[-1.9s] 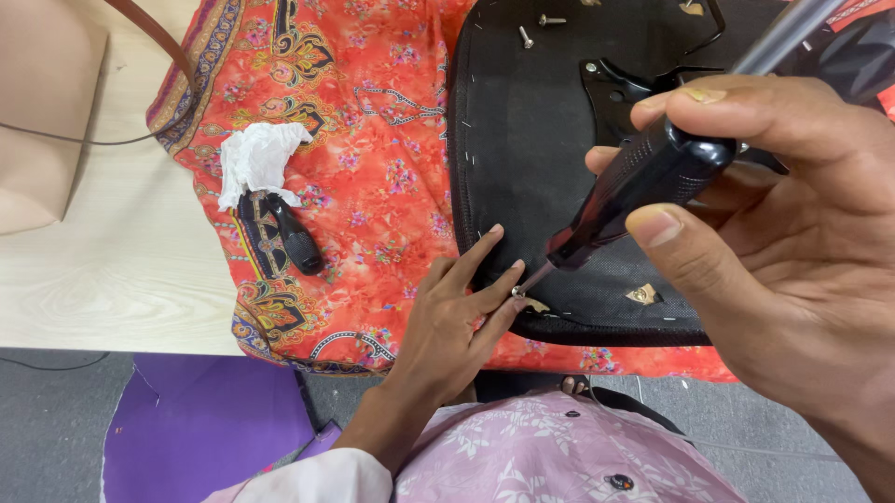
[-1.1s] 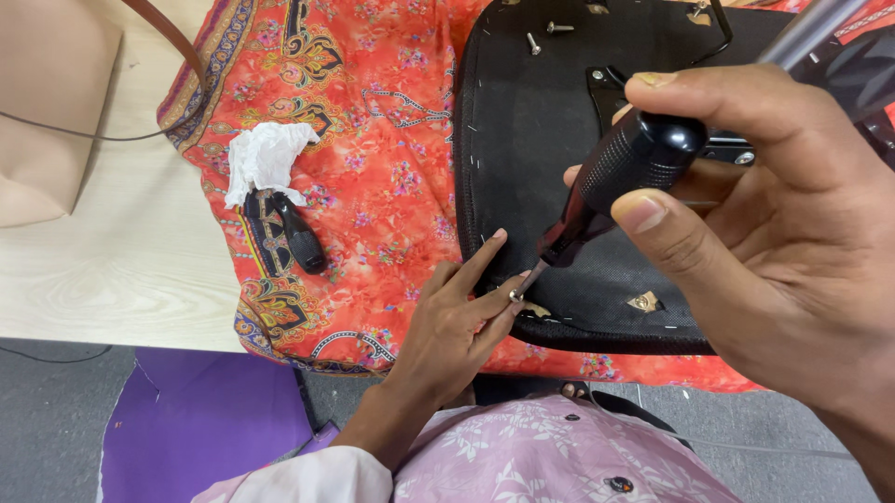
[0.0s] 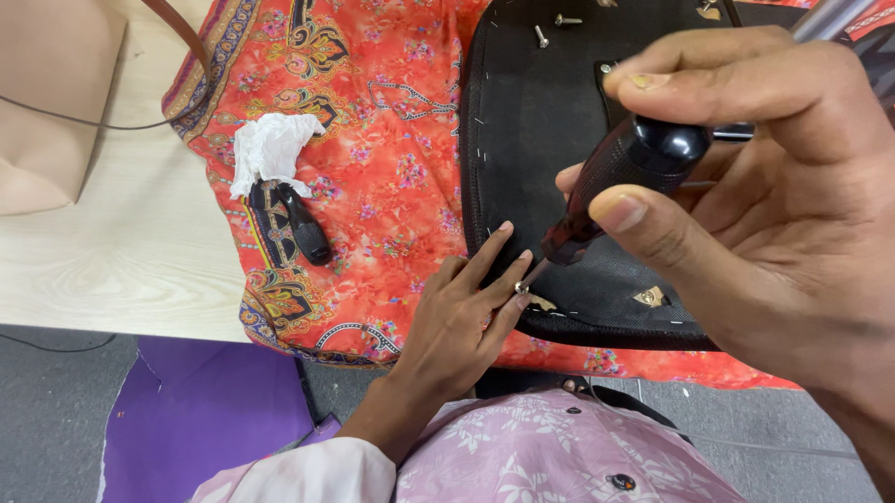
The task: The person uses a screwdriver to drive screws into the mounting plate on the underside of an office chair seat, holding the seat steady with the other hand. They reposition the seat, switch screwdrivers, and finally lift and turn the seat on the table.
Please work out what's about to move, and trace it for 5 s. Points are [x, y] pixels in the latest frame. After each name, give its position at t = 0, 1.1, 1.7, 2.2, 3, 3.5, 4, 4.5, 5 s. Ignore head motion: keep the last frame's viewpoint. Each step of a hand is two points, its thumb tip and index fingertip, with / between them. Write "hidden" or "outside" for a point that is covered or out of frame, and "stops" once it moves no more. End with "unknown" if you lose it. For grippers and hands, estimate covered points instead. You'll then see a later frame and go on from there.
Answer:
black-handled long screwdriver: [615, 182] [590, 172] [656, 84] [575, 187] [586, 198] [567, 154] stops
small black screwdriver: [302, 219] [302, 219] [302, 219] [302, 219] [299, 220] [345, 237] [464, 221] [457, 231] [302, 276]
left hand: [525, 304]/[527, 257] [526, 303]/[532, 257] [529, 307]/[527, 256] [523, 332]/[505, 238] [332, 246]/[294, 249] [373, 246]/[375, 258] [477, 255]/[464, 250] [448, 256]/[438, 251] [412, 244]/[404, 230]
right hand: [622, 207]/[659, 100] [593, 205]/[654, 93] [678, 95]/outside [547, 147]/[582, 102] [545, 133]/[569, 95] [496, 151]/[495, 120] [473, 174]/[461, 165] [478, 197]/[467, 183] [544, 166]/[533, 154]

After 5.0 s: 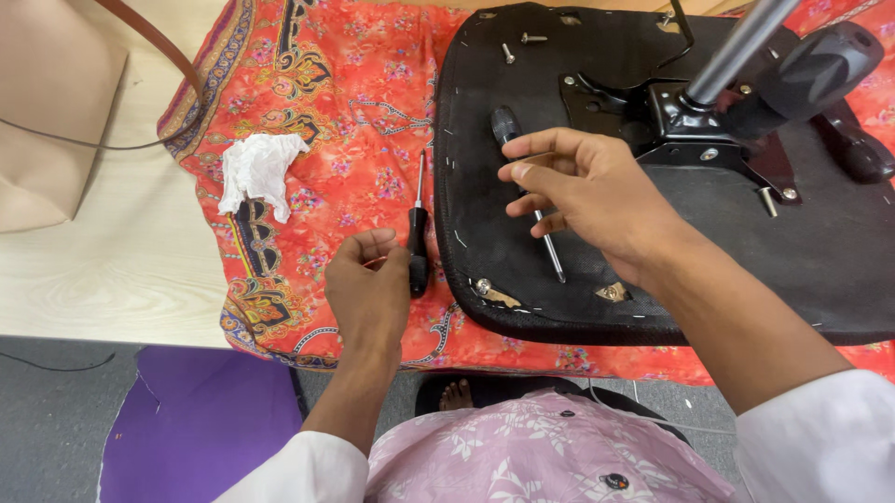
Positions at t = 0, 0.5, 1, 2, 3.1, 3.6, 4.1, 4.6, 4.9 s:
large screwdriver with ribbed dark handle: [846, 140] [846, 140] [846, 140] [689, 164] [601, 119] [483, 140] [466, 132] [513, 122] [519, 148]
silver screw: [484, 285] [484, 285] [484, 285] [484, 285] [484, 285] [484, 285] [484, 285] [465, 281] [461, 274]
left hand: [399, 247]/[392, 234] [444, 205]/[425, 178] [485, 216]/[464, 185] [535, 210]/[535, 198] [564, 245]/[553, 204] [516, 258]/[510, 238] [477, 268]/[422, 217] [470, 297]/[463, 275] [478, 293]/[473, 276]
right hand: [519, 168]/[510, 158] [556, 157]/[544, 147] [573, 184]/[573, 173] [670, 203]/[726, 166] [651, 56]/[636, 42] [468, 197]/[471, 56] [446, 182]/[455, 57] [537, 139]/[549, 39] [552, 157]/[548, 64]

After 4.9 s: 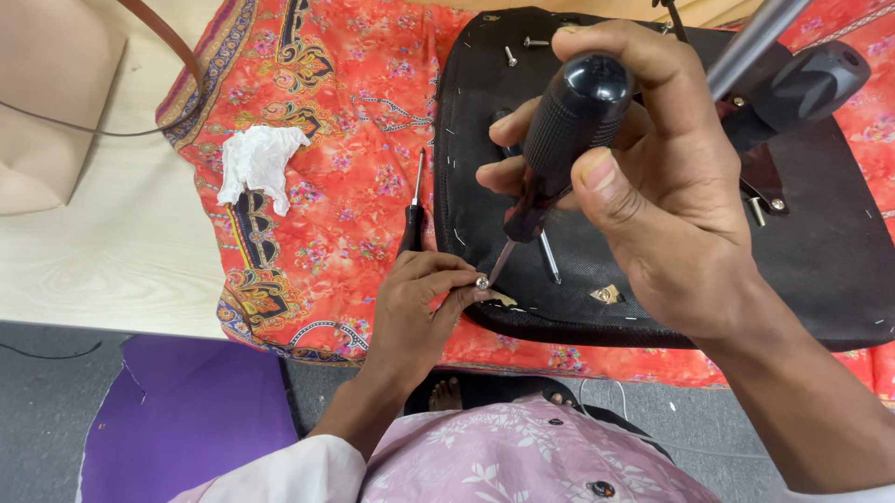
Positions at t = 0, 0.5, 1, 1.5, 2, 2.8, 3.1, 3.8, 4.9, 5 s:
large screwdriver with ribbed dark handle: [557, 154] [554, 171] [545, 185] [563, 168] [555, 172] [569, 162] [580, 166] [576, 191] [566, 180] [562, 168]
silver screw: [482, 282] [489, 289] [495, 291] [499, 286] [504, 290] [501, 286] [498, 286] stops
left hand: [483, 295]/[477, 277] [487, 302]/[486, 288] [496, 307]/[490, 286] [505, 302]/[494, 282] [508, 306]/[495, 288] [505, 303]/[499, 284] [504, 303]/[498, 281] [506, 303]/[505, 272] stops
right hand: [587, 163]/[579, 64] [588, 193]/[570, 87] [535, 245]/[567, 91] [574, 208]/[597, 85] [526, 241]/[568, 81] [567, 194]/[627, 63] [573, 195]/[645, 63] [628, 217]/[625, 117] [600, 207]/[628, 91] [590, 196]/[620, 80]

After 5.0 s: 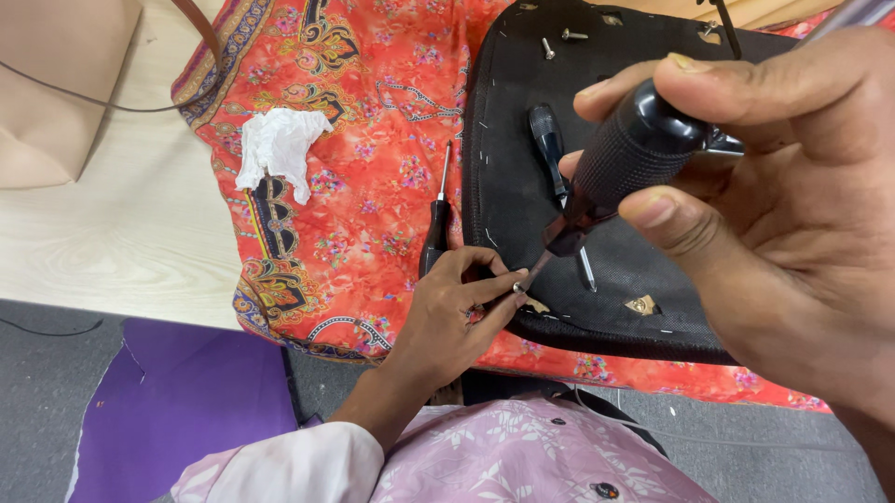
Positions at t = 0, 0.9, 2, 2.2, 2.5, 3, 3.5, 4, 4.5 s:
large screwdriver with ribbed dark handle: [613, 170] [616, 183] [615, 170] [614, 184] [610, 195] [610, 195] [621, 191] [629, 177] [597, 222]
right hand: [632, 201]/[683, 81] [619, 224]/[670, 100] [633, 199]/[689, 89] [634, 214]/[683, 105] [627, 229]/[665, 122] [609, 246]/[656, 116] [619, 232]/[659, 117] [633, 220]/[688, 106] [603, 260]/[619, 160]

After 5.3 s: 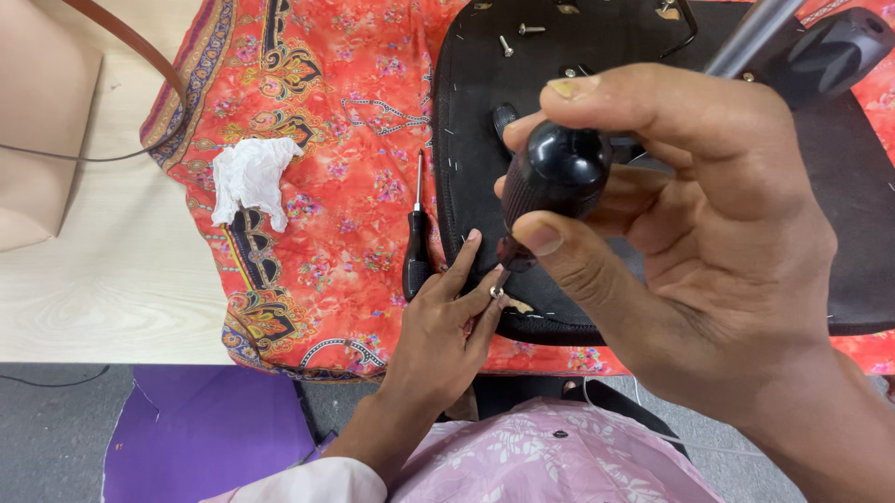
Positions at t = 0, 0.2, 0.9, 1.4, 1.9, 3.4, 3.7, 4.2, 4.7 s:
large screwdriver with ribbed dark handle: [545, 189] [555, 204] [569, 173] [575, 205] [568, 210] [577, 155] [576, 162] [565, 167] [561, 168]
right hand: [531, 230]/[577, 111] [525, 234]/[583, 138] [576, 204]/[593, 104] [572, 240]/[598, 149] [577, 242]/[582, 150] [614, 156]/[654, 65] [578, 187]/[636, 90] [600, 183]/[612, 78] [590, 206]/[608, 83]

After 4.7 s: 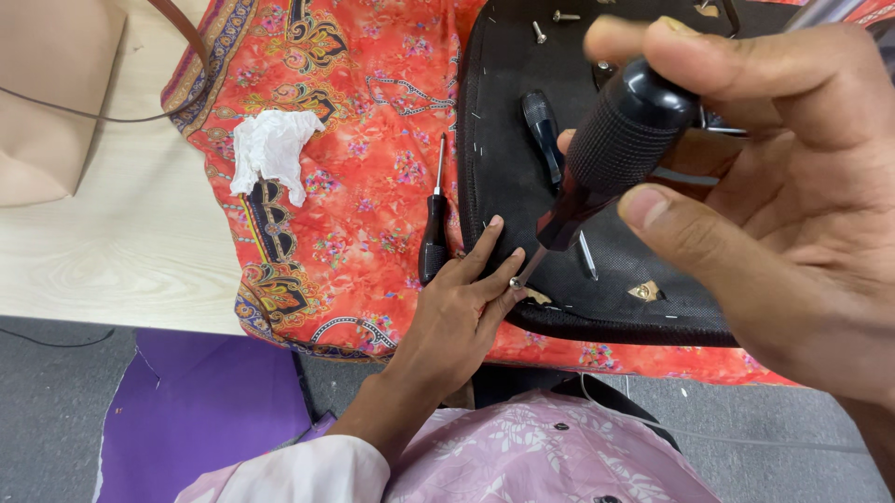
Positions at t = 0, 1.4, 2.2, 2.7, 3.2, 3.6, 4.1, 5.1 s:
large screwdriver with ribbed dark handle: [608, 156] [581, 196] [573, 194] [585, 181] [589, 181] [587, 195] [574, 186] [609, 172]
right hand: [634, 199]/[672, 67] [597, 227]/[611, 135] [656, 192]/[622, 109] [620, 211]/[640, 94] [624, 200]/[647, 85] [588, 238]/[609, 130] [568, 228]/[598, 101] [618, 203]/[663, 96]

